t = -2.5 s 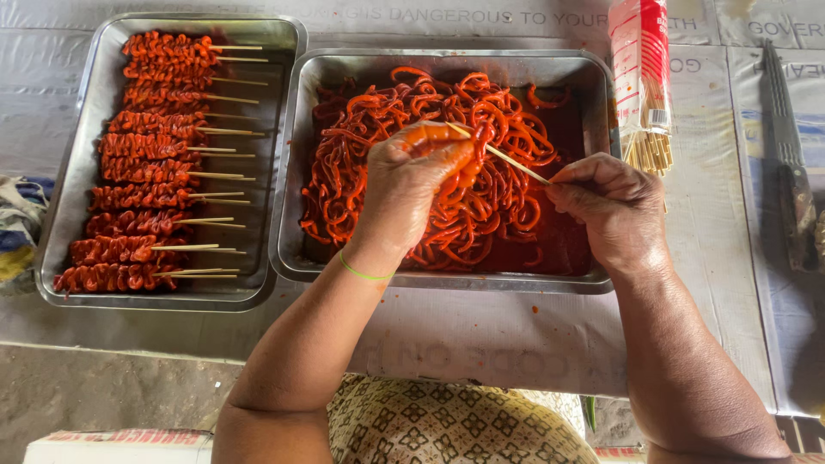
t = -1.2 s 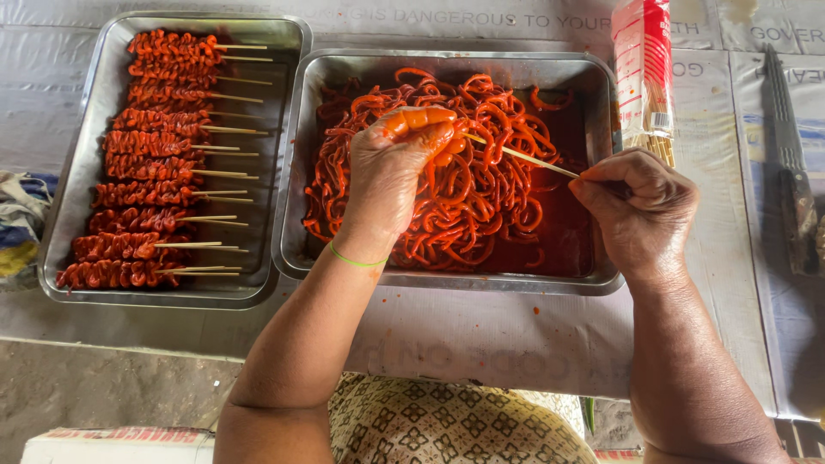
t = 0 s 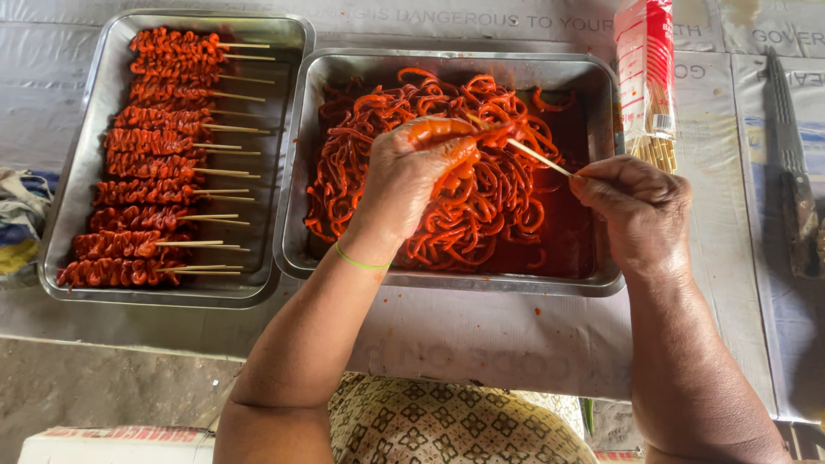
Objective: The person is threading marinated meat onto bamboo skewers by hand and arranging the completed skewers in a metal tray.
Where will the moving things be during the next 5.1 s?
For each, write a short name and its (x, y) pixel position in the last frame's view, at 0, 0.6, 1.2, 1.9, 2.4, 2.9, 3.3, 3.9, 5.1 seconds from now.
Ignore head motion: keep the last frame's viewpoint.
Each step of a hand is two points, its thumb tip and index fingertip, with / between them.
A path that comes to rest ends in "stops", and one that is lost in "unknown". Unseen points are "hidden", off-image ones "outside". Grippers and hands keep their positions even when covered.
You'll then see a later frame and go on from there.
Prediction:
bamboo skewer with red marinated meat: (511, 142) (506, 150) (491, 147) (506, 148) (503, 146) (493, 144) (508, 144) (502, 146) (506, 160)
left hand: (465, 138)/(473, 127) (445, 124)/(451, 117) (459, 133)/(470, 125) (443, 124)/(450, 114) (446, 125)/(448, 111) (457, 128)/(467, 121) (468, 138)/(469, 125) (446, 128)/(448, 112) (519, 174)/(526, 159)
right hand: (581, 185)/(580, 179) (569, 185)/(580, 182) (547, 189)/(558, 187) (567, 181)/(576, 176) (567, 180)/(577, 179) (552, 179)/(568, 186) (569, 176)/(575, 173) (571, 177)/(586, 177) (550, 194)/(552, 192)

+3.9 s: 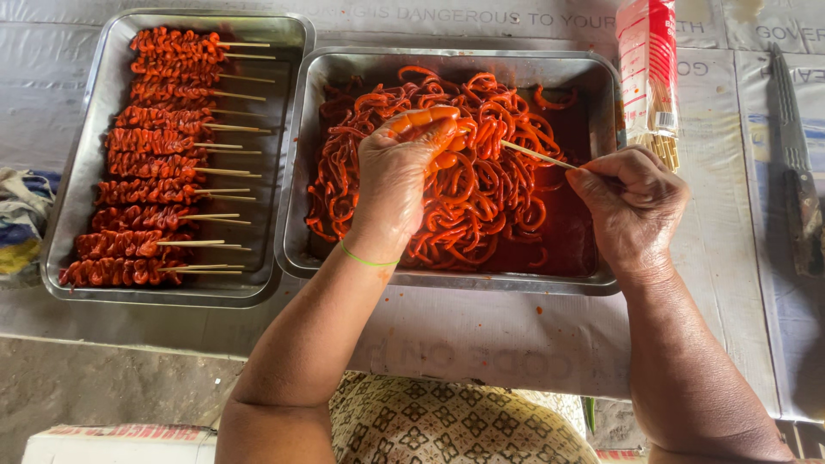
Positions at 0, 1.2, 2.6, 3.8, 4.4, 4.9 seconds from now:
bamboo skewer with red marinated meat: (503, 143) (507, 158) (667, 105) (659, 105) (663, 105) (699, 98)
long strand of red marinated meat: hidden hidden hidden (459, 194) (522, 126) (557, 114)
left hand: (447, 125)/(449, 110) (520, 172)/(527, 157) unknown
right hand: (572, 175)/(588, 174) (552, 192)/(553, 190) (673, 126)/(674, 133) (662, 127)/(667, 129) (668, 126)/(669, 130) (700, 115)/(702, 127)

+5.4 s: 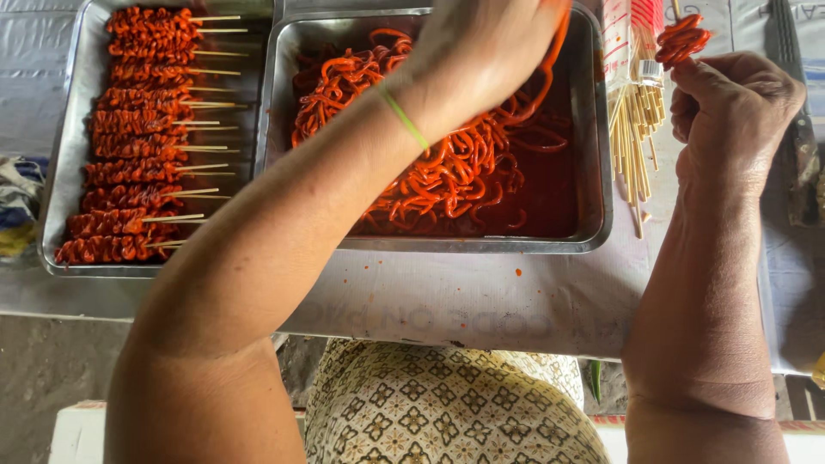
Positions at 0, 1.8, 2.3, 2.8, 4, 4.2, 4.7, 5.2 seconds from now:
bamboo skewer with red marinated meat: (681, 41) (704, 38) (689, 39) (696, 35) stops
long strand of red marinated meat: (552, 58) (531, 87) hidden hidden hidden hidden hidden hidden
left hand: (543, 31)/(539, 22) (522, 68)/(522, 61) (423, 149)/(415, 156) unknown
right hand: (686, 60)/(685, 73) (703, 63)/(710, 72) (692, 62)/(695, 69) (695, 59)/(696, 67) (696, 72)/(697, 82) stops

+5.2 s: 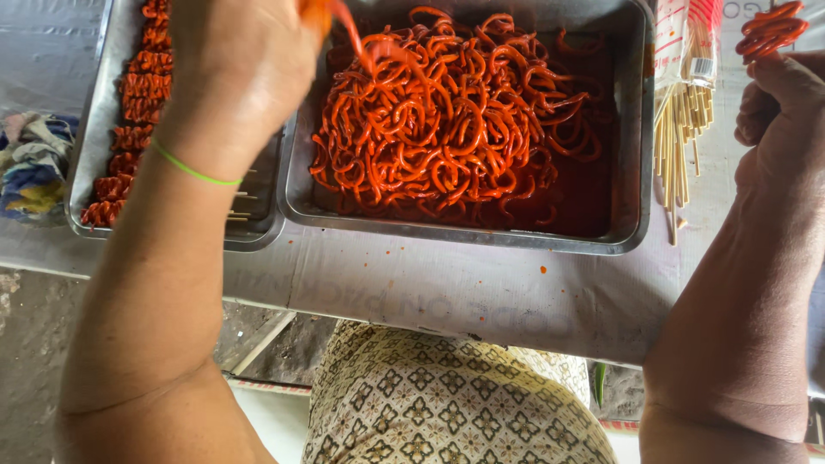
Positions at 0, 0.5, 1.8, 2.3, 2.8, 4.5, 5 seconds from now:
bamboo skewer with red marinated meat: (771, 32) (755, 40) (751, 50) (745, 40) (754, 36) (764, 31) (755, 38)
left hand: (323, 29)/(318, 28) (453, 165)/(441, 168) (411, 195)/(405, 199) (418, 173)/(404, 170) (352, 61)/(346, 46) (331, 54)/(319, 42) (403, 51)/(399, 8)
right hand: (762, 76)/(764, 85) (750, 73)/(748, 80) (749, 87)/(740, 87) (743, 79)/(740, 90) (749, 74)/(750, 87) (758, 71)/(756, 83) (748, 76)/(750, 83)

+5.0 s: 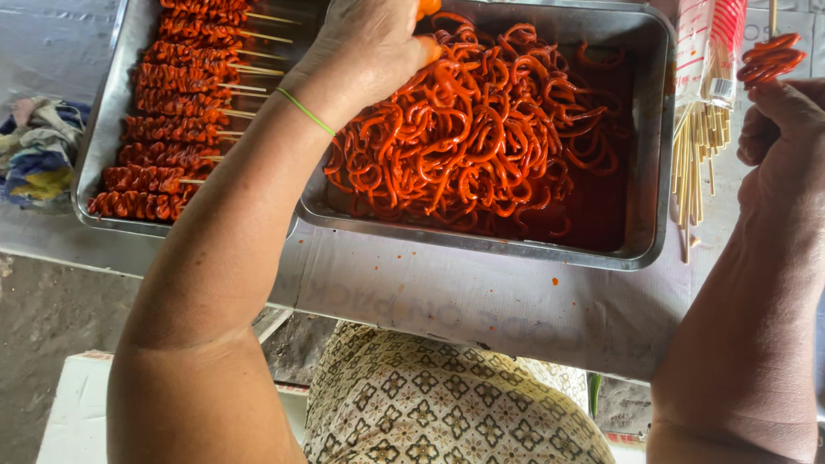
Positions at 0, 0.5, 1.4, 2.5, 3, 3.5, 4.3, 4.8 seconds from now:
left hand: (427, 53)/(425, 10) (428, 22)/(445, 13) (383, 126)/(397, 103) (346, 170)/(353, 179) (362, 140)/(353, 138) (347, 5)/(355, 6) (396, 184)/(391, 191) (409, 174)/(400, 175)
right hand: (762, 97)/(764, 103) (764, 90)/(764, 95) (762, 98)/(759, 107) (756, 95)/(753, 97) (757, 96)/(751, 92) (764, 88)/(759, 78) (759, 99)/(752, 90) (764, 95)/(763, 109)

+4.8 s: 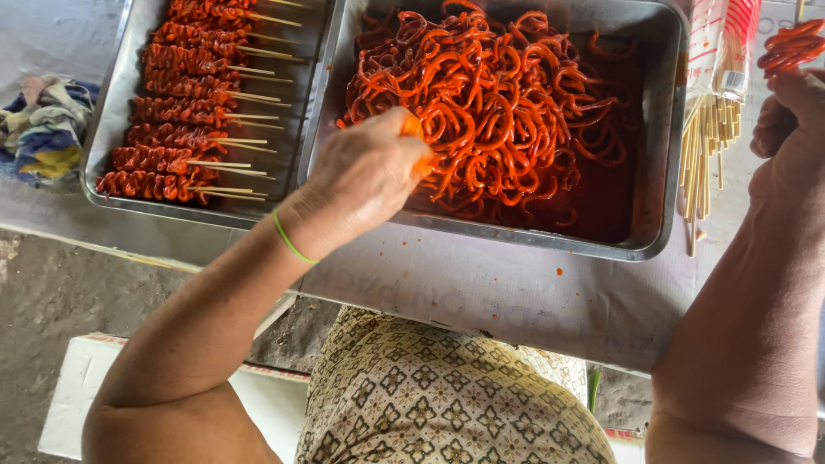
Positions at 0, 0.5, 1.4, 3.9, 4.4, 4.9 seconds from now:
bamboo skewer with red marinated meat: (793, 46) (797, 45) (790, 56) (797, 56) (806, 53) (742, 67)
long strand of red marinated meat: hidden hidden hidden hidden (590, 135) (612, 126)
left hand: (421, 166)/(411, 166) (415, 26)/(399, 7) (456, 188)/(441, 187) unknown
right hand: (784, 90)/(782, 104) (784, 82)/(784, 98) (781, 92)/(781, 108) (789, 84)/(786, 91) (803, 72)/(800, 88) (747, 89)/(747, 97)

